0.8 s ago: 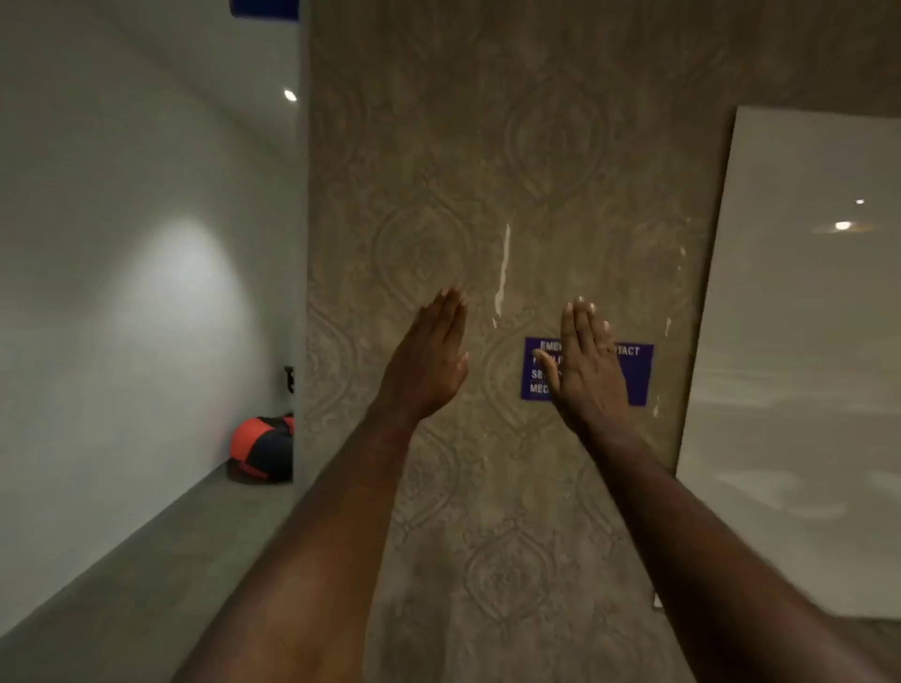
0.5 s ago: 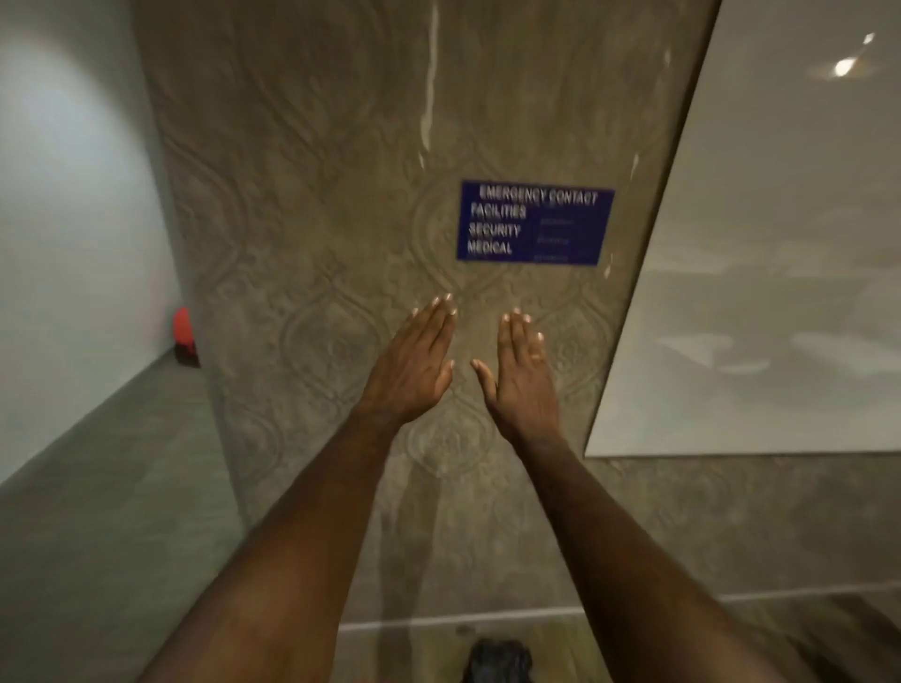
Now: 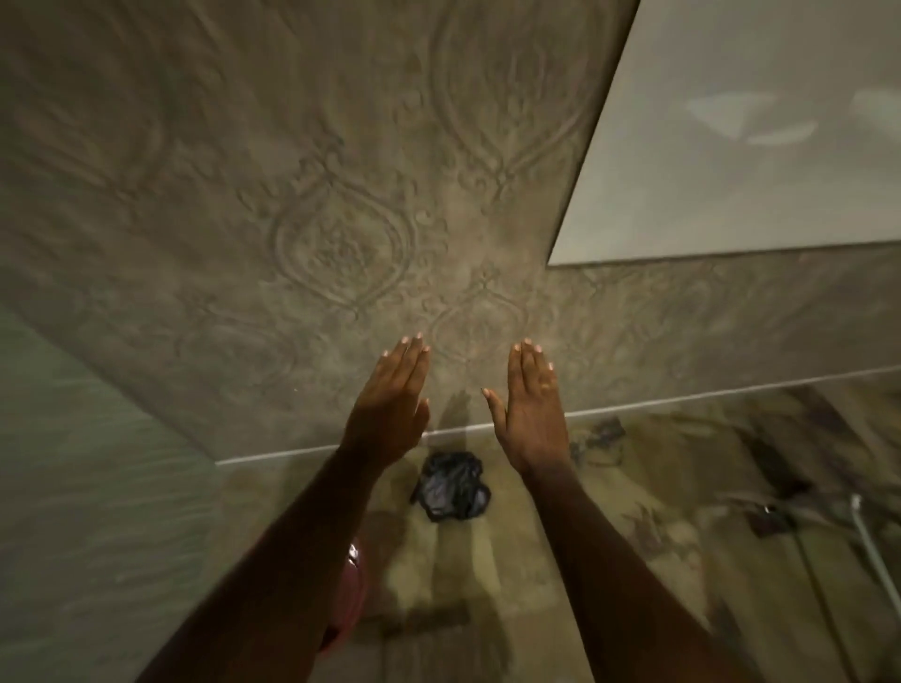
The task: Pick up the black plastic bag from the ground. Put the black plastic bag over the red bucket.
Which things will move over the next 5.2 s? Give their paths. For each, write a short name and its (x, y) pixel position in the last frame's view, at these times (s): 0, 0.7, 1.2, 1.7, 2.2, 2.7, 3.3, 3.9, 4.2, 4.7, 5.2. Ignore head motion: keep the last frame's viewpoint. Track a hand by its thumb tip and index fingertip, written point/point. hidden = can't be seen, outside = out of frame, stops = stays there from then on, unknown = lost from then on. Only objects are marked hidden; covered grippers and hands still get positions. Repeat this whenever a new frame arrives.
black plastic bag: (452, 489) (452, 489) (423, 501) (372, 534) (307, 586) (285, 581) (243, 587) (181, 576) (221, 601) (155, 650) (157, 637)
left hand: (422, 402)/(424, 351) (416, 522)/(416, 497) (413, 560)/(418, 530) (401, 561)/(380, 511) (365, 598)/(369, 579) (262, 560)/(269, 568) (220, 587)/(238, 588) (143, 596)/(152, 585) outside (142, 682)/(152, 676) (170, 636)/(171, 636)
right hand: (487, 386)/(519, 346) (433, 524)/(434, 515) (433, 525)/(437, 509) (423, 523)/(418, 523) (386, 523)/(385, 514) (419, 509)/(414, 506) (336, 576)/(331, 565) (362, 511)/(367, 485) (357, 614)/(373, 613) (357, 569)/(341, 576) (346, 547)/(341, 552)

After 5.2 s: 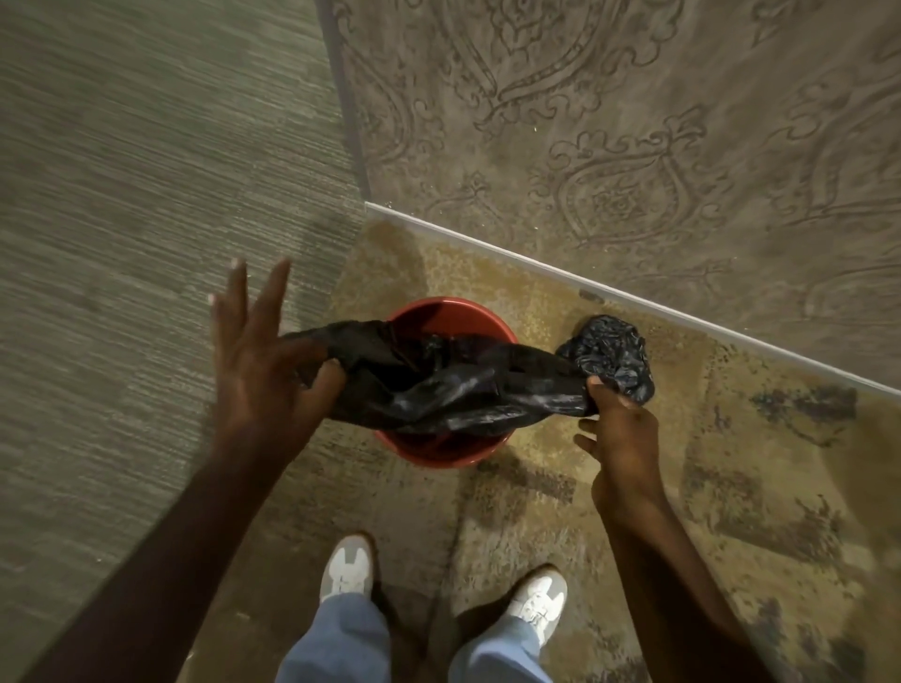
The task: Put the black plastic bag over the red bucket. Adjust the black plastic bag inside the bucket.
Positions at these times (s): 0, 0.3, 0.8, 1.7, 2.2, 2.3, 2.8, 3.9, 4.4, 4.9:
black plastic bag: (443, 383) (470, 401) (448, 381) (448, 336) (444, 356) (444, 357) (440, 361) (440, 386) (443, 388) (432, 373)
left hand: (337, 362)/(334, 361) (380, 335)/(398, 330) (359, 331)/(359, 337) (371, 293)/(392, 286) (368, 331)/(369, 297) (360, 347)/(360, 317) (355, 397)/(357, 409) (360, 430)/(379, 419) (374, 436)/(393, 417) (450, 441)/(456, 432)
right hand: (594, 374)/(579, 376) (637, 360)/(608, 359) (561, 331)/(546, 339) (535, 332)/(533, 334) (531, 371)/(538, 362) (532, 382)/(540, 370) (532, 419)/(523, 418) (522, 415)/(505, 413) (511, 421)/(493, 416) (482, 368)/(467, 360)

